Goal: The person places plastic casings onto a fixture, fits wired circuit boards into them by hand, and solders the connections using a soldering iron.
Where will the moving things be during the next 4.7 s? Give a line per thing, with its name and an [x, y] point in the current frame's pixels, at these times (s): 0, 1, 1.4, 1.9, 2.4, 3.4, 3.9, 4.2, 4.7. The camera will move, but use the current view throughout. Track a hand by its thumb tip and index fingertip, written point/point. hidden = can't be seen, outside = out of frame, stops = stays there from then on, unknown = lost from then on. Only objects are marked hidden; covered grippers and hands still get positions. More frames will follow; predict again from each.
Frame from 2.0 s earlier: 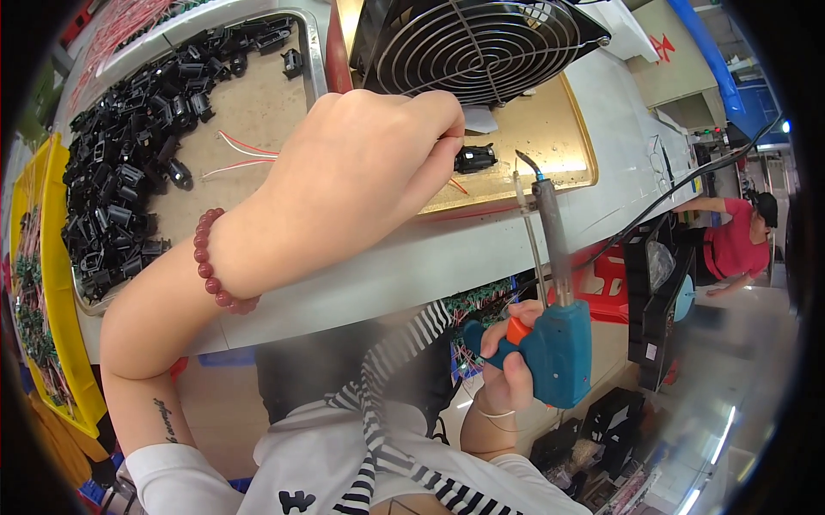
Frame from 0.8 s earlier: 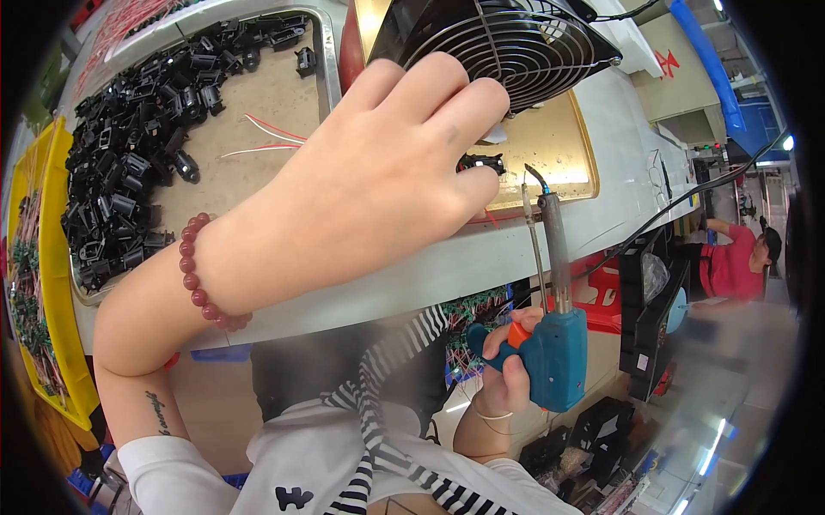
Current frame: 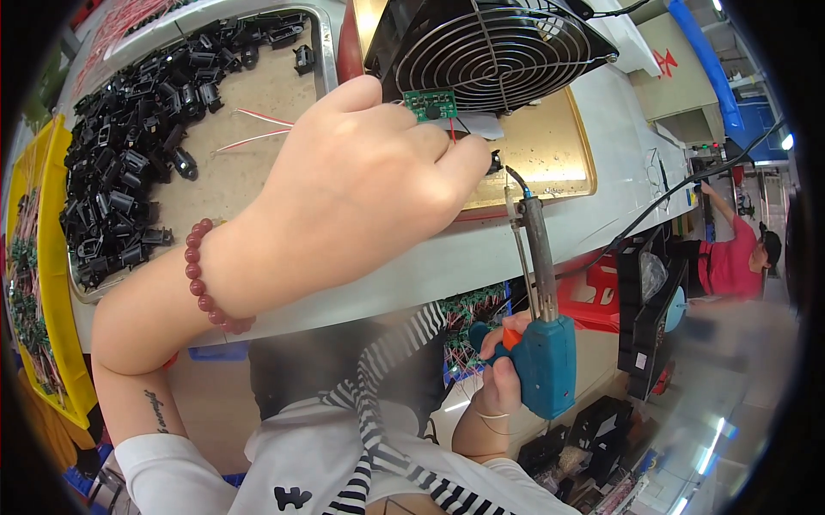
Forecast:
teal soldering gun: [544, 332] [538, 320] [537, 319] [536, 317] [537, 318] [541, 328] [542, 320] stops
left hand: [427, 166]/[449, 153] [431, 160]/[433, 154] [433, 157]/[430, 162] [431, 161]/[429, 166] [431, 163]/[427, 166] [428, 161]/[424, 162] [429, 160]/[429, 158] stops
right hand: [494, 361]/[513, 314] [490, 331]/[491, 322] [493, 344]/[496, 325] [494, 344]/[494, 323] [484, 346]/[500, 321] [495, 357]/[518, 314] [488, 352]/[519, 313] [502, 338]/[514, 310] [509, 340]/[524, 309]

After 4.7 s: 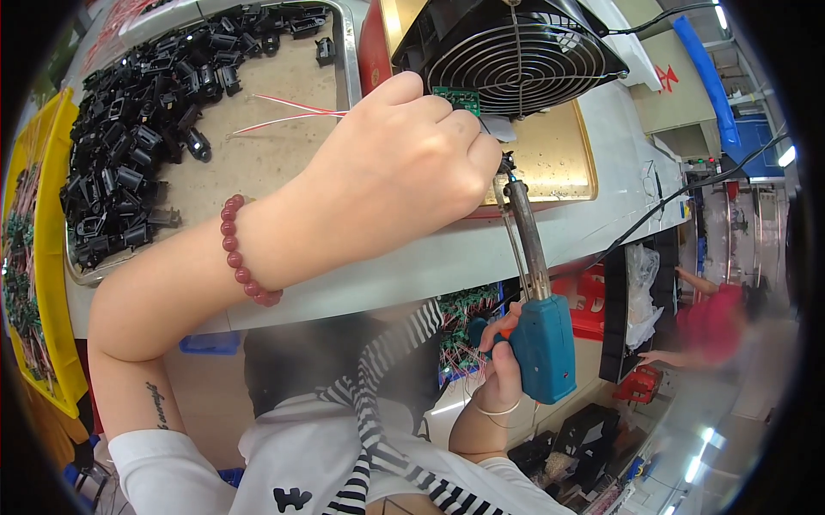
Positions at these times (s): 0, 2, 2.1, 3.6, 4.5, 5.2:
black plastic casing: hidden hidden hidden [304, 109] [439, 169] [438, 166]
right hand: [508, 338]/[524, 308] [523, 330]/[538, 294] [523, 328]/[538, 293] [514, 346]/[523, 307] [513, 346]/[517, 317] [532, 312]/[556, 297]

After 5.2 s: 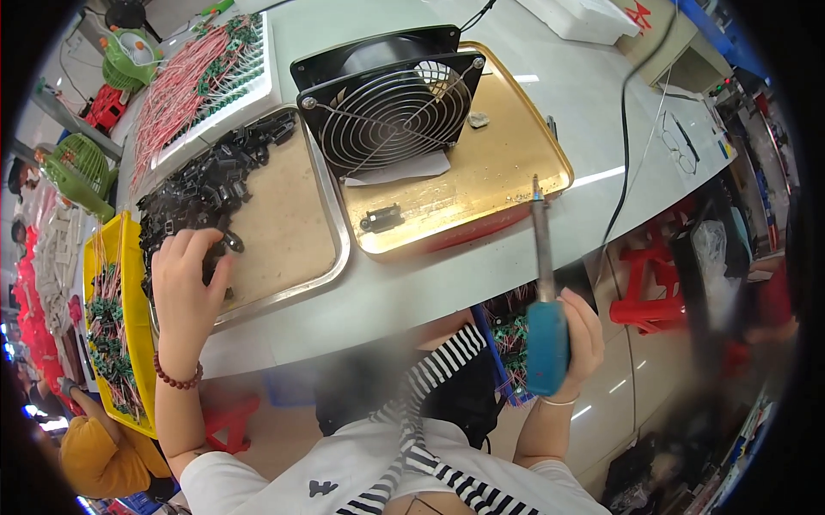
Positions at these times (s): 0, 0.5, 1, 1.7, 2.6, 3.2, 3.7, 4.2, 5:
teal soldering gun: [547, 315] [536, 318] [605, 319] [582, 342] [573, 344] stops
black plastic casing: [233, 241] [233, 241] [265, 247] hidden [300, 251] [300, 251] [286, 251] [277, 251] [316, 229]
left hand: [222, 260]/[217, 240] [216, 259]/[222, 228] [260, 255]/[263, 241] [336, 245]/[355, 220] [464, 211]/[498, 183] [481, 206]/[500, 186] [361, 210]/[372, 197] [268, 261]/[270, 242] [301, 248]/[301, 225]
right hand: [542, 319]/[566, 298] [556, 322]/[559, 302] [573, 335]/[586, 318] [542, 353]/[549, 346] [540, 359]/[560, 335] [541, 358]/[561, 334] [546, 357]/[561, 340] [547, 352]/[552, 341] [541, 356]/[558, 338]

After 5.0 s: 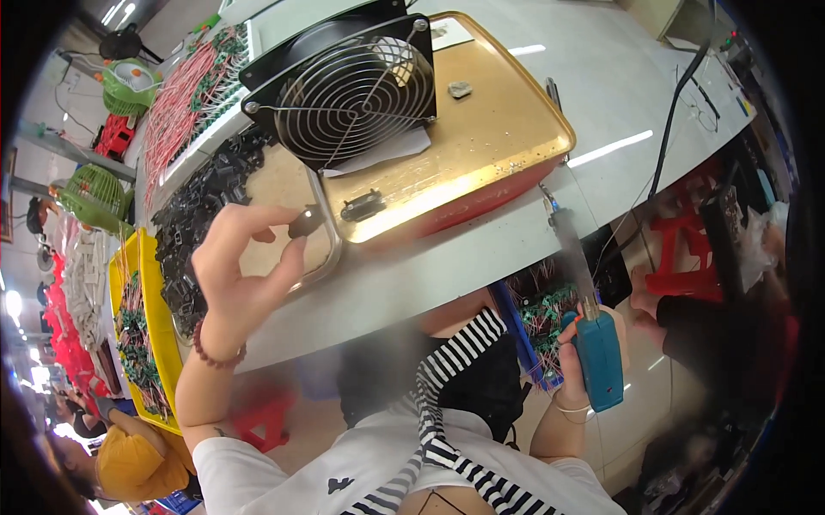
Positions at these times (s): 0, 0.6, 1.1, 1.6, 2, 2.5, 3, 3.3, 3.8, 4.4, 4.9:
black plastic casing: [305, 223] [411, 182] [421, 185] [414, 184] stops
green circuit board with wires: hidden hidden hidden hidden hidden hidden [165, 150] [160, 159] [137, 160] [139, 190] [139, 174]
left hand: [294, 243]/[289, 221] [390, 197]/[400, 174] [400, 204]/[409, 186] [204, 97]/[198, 102] [213, 93]/[201, 95] [176, 67]/[170, 73] [94, 132]/[97, 121] [112, 137]/[113, 139] [72, 146]/[79, 146] [77, 170]/[86, 168] [95, 160]/[102, 166]
right hand: [559, 342]/[579, 321] [554, 344]/[580, 325] [561, 343]/[571, 331] [574, 345]/[592, 305] [568, 348]/[589, 320] [567, 344]/[573, 339] [557, 337]/[567, 325] [558, 340]/[576, 313] [562, 339]/[577, 314] [558, 341]/[574, 315] [566, 343]/[586, 319]

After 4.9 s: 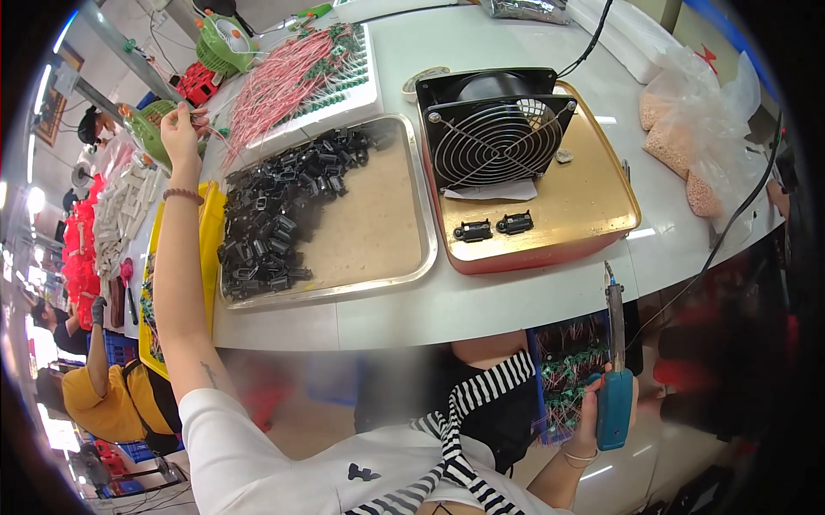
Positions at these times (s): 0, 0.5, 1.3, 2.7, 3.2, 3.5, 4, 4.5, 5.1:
green circuit board with wires: [222, 131] [205, 174] [232, 170] [244, 164] [242, 167] [240, 170] [244, 167] [249, 166] [253, 163]
left hand: [182, 100]/[186, 109] [218, 137]/[214, 144] [227, 131]/[223, 134] [233, 117]/[230, 113] [238, 130]/[240, 126] [234, 128]/[232, 123] [237, 121]/[234, 119] [237, 118]/[238, 120] [239, 111]/[243, 115]

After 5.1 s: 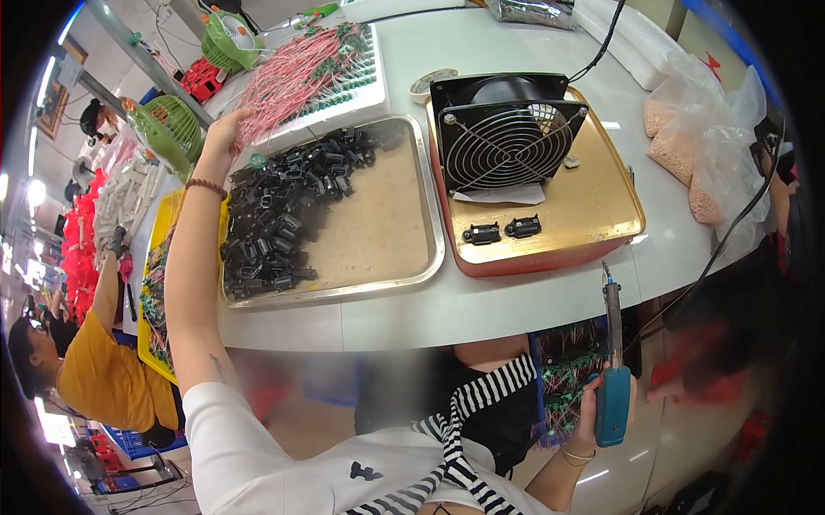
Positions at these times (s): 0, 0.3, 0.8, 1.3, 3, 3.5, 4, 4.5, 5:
teal soldering gun: [614, 376] [614, 376] [616, 377] [613, 380] [594, 372] [592, 369] [593, 370] [583, 375] [578, 374]
green circuit board with wires: [258, 161] [257, 166] [213, 136] [416, 228] [431, 233] [429, 237] hidden hidden hidden
left hand: [245, 108]/[249, 112] [255, 116]/[247, 122] [178, 66]/[189, 58] [422, 201]/[415, 222] [461, 246]/[464, 230] [457, 251]/[468, 242] [463, 228]/[466, 219] [455, 240]/[475, 223] [452, 245]/[479, 222]
right hand: [589, 391]/[599, 382] [589, 391]/[599, 383] [594, 391]/[602, 383] [587, 393]/[602, 378] [551, 378]/[565, 367] [550, 379]/[560, 371] [549, 379]/[560, 372] [536, 386]/[551, 372] [535, 387]/[552, 370]

